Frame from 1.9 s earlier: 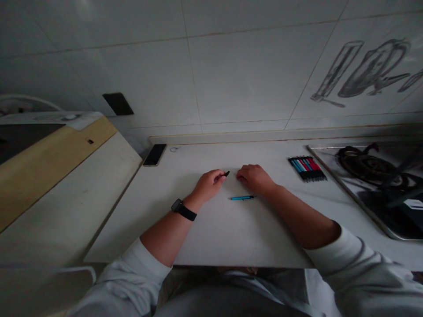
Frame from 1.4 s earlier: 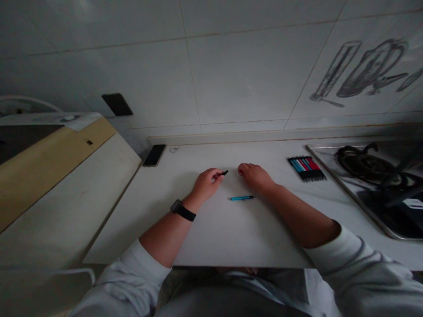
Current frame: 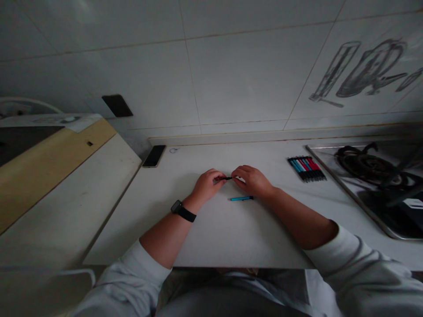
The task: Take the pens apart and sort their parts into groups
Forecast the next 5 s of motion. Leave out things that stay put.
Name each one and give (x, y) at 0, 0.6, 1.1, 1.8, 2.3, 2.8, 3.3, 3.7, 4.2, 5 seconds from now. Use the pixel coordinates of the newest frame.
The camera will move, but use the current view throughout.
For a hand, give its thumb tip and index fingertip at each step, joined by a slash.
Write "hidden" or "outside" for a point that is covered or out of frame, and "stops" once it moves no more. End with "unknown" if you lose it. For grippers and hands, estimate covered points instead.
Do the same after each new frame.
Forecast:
blue pen barrel: (241, 198) (241, 198) (241, 198) (237, 199) (249, 167) (248, 168) (239, 178) stops
black pen grip section: (227, 178) (227, 177) (228, 179) (220, 172) (221, 171) (223, 172) (227, 177) stops
left hand: (225, 181)/(226, 180) (225, 181)/(226, 180) (226, 182)/(228, 180) (218, 175)/(220, 174) (218, 175)/(220, 173) (220, 176)/(221, 174) (223, 177)/(225, 178) (223, 177)/(222, 186) (224, 178)/(224, 185) (224, 179)/(223, 176)
right hand: (234, 179)/(232, 179) (236, 178)/(232, 178) (237, 181)/(225, 175) (238, 197)/(235, 194) (245, 170)/(243, 168) (244, 169)/(242, 168) (238, 178)/(235, 178) stops

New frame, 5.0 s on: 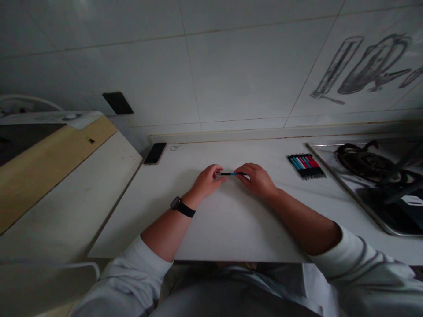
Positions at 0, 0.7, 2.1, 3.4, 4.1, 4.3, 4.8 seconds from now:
blue pen barrel: (239, 174) (239, 174) (239, 173) (251, 162) (254, 162) (257, 159) (305, 140)
black pen grip section: (225, 174) (227, 174) (227, 173) (248, 176) (251, 173) (253, 171) (296, 152)
left hand: (224, 176)/(223, 173) (223, 174)/(222, 178) (222, 171)/(222, 179) (223, 173)/(228, 180) (225, 175)/(228, 182) stops
right hand: (237, 175)/(234, 175) (238, 175)/(234, 175) (238, 174)/(234, 174) (253, 157)/(254, 153) (255, 155)/(256, 151) (258, 153)/(260, 149) (308, 132)/(315, 129)

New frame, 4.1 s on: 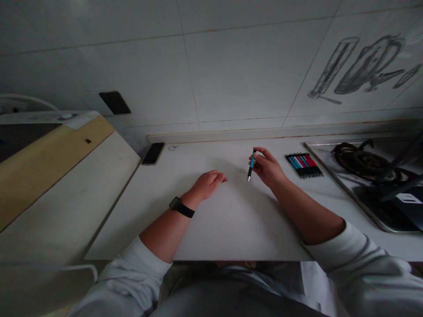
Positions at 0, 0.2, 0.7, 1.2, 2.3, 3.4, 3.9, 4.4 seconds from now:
blue pen barrel: (252, 161) (255, 159) (303, 139) (297, 153) hidden hidden hidden hidden
black pen grip section: (250, 173) (252, 171) (294, 151) hidden hidden hidden hidden hidden
left hand: (224, 175)/(227, 182) (224, 175)/(227, 183) (224, 176)/(226, 183) (223, 176)/(226, 183) (224, 176)/(226, 184) (224, 179)/(226, 184) (223, 175)/(221, 184) (226, 182)/(221, 189)
right hand: (254, 155)/(255, 151) (257, 153)/(259, 148) (306, 132)/(312, 128) (294, 146)/(297, 142) (286, 161)/(284, 156) (294, 139)/(291, 138) (247, 163)/(242, 168) (232, 188)/(229, 190)

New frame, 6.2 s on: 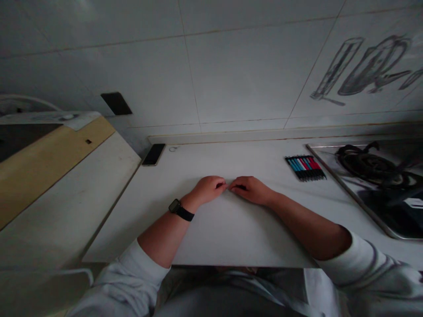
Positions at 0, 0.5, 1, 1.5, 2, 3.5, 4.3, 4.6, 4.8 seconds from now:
bunch of colored pens: (305, 167) (305, 167) (306, 167) (286, 165) (265, 163) (226, 185) stops
left hand: (227, 186)/(224, 191) (227, 186)/(223, 191) (227, 186)/(224, 190) (227, 186)/(224, 190) (227, 186)/(224, 190) (228, 174)/(224, 174) (226, 173)/(218, 169) (226, 173)/(217, 171) (226, 174)/(218, 172)
right hand: (233, 189)/(229, 191) (296, 143)/(299, 136) (292, 164)/(312, 159) unknown

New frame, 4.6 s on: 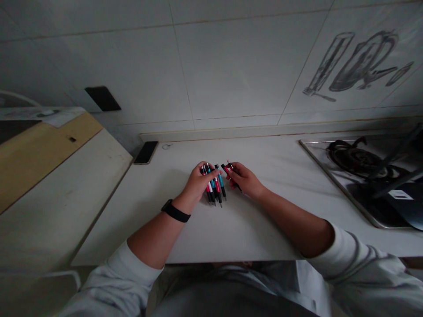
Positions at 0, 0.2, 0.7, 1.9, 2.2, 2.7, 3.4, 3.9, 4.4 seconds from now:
bunch of colored pens: (217, 183) (218, 184) (218, 183) (214, 187) (213, 189) (211, 193) (214, 195) (215, 187) (213, 194)
red pen with black grip: (218, 187) (218, 187) (220, 188) (221, 191) (220, 190) (224, 190) (219, 214) (228, 228) (191, 180)
left hand: (220, 170)/(212, 169) (220, 171)/(212, 169) (222, 172)/(213, 169) (222, 176)/(218, 169) (221, 176)/(219, 168) (222, 175)/(217, 174) (225, 180)/(221, 175) (227, 231)/(226, 228) (199, 183)/(203, 184)
right hand: (226, 171)/(226, 169) (224, 174)/(225, 175) (221, 182)/(224, 184) (228, 184)/(230, 183) (228, 186)/(226, 180) (229, 186)/(227, 181) stops

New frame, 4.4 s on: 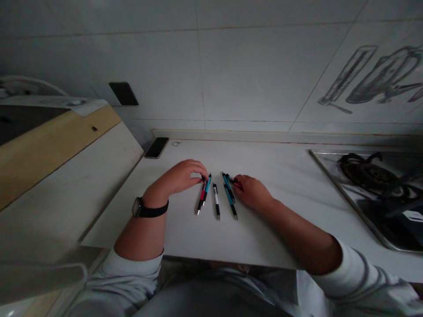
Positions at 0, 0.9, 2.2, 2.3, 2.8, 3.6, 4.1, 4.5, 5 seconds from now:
red pen with black grip: (198, 178) (191, 196) hidden hidden hidden hidden hidden hidden hidden
left hand: (205, 181)/(209, 182) (201, 191)/(199, 186) (223, 187)/(229, 174) (221, 187)/(224, 174) (215, 186)/(219, 179) (223, 184)/(224, 177) (224, 182)/(223, 178) (226, 183)/(227, 181) (225, 185)/(226, 182)
right hand: (235, 186)/(235, 183) (240, 181)/(238, 177) (236, 185)/(234, 181) (235, 186)/(233, 181) (231, 191)/(229, 184) (231, 191)/(230, 184) (231, 196)/(229, 185) (230, 197)/(230, 187) (227, 219)/(227, 214)

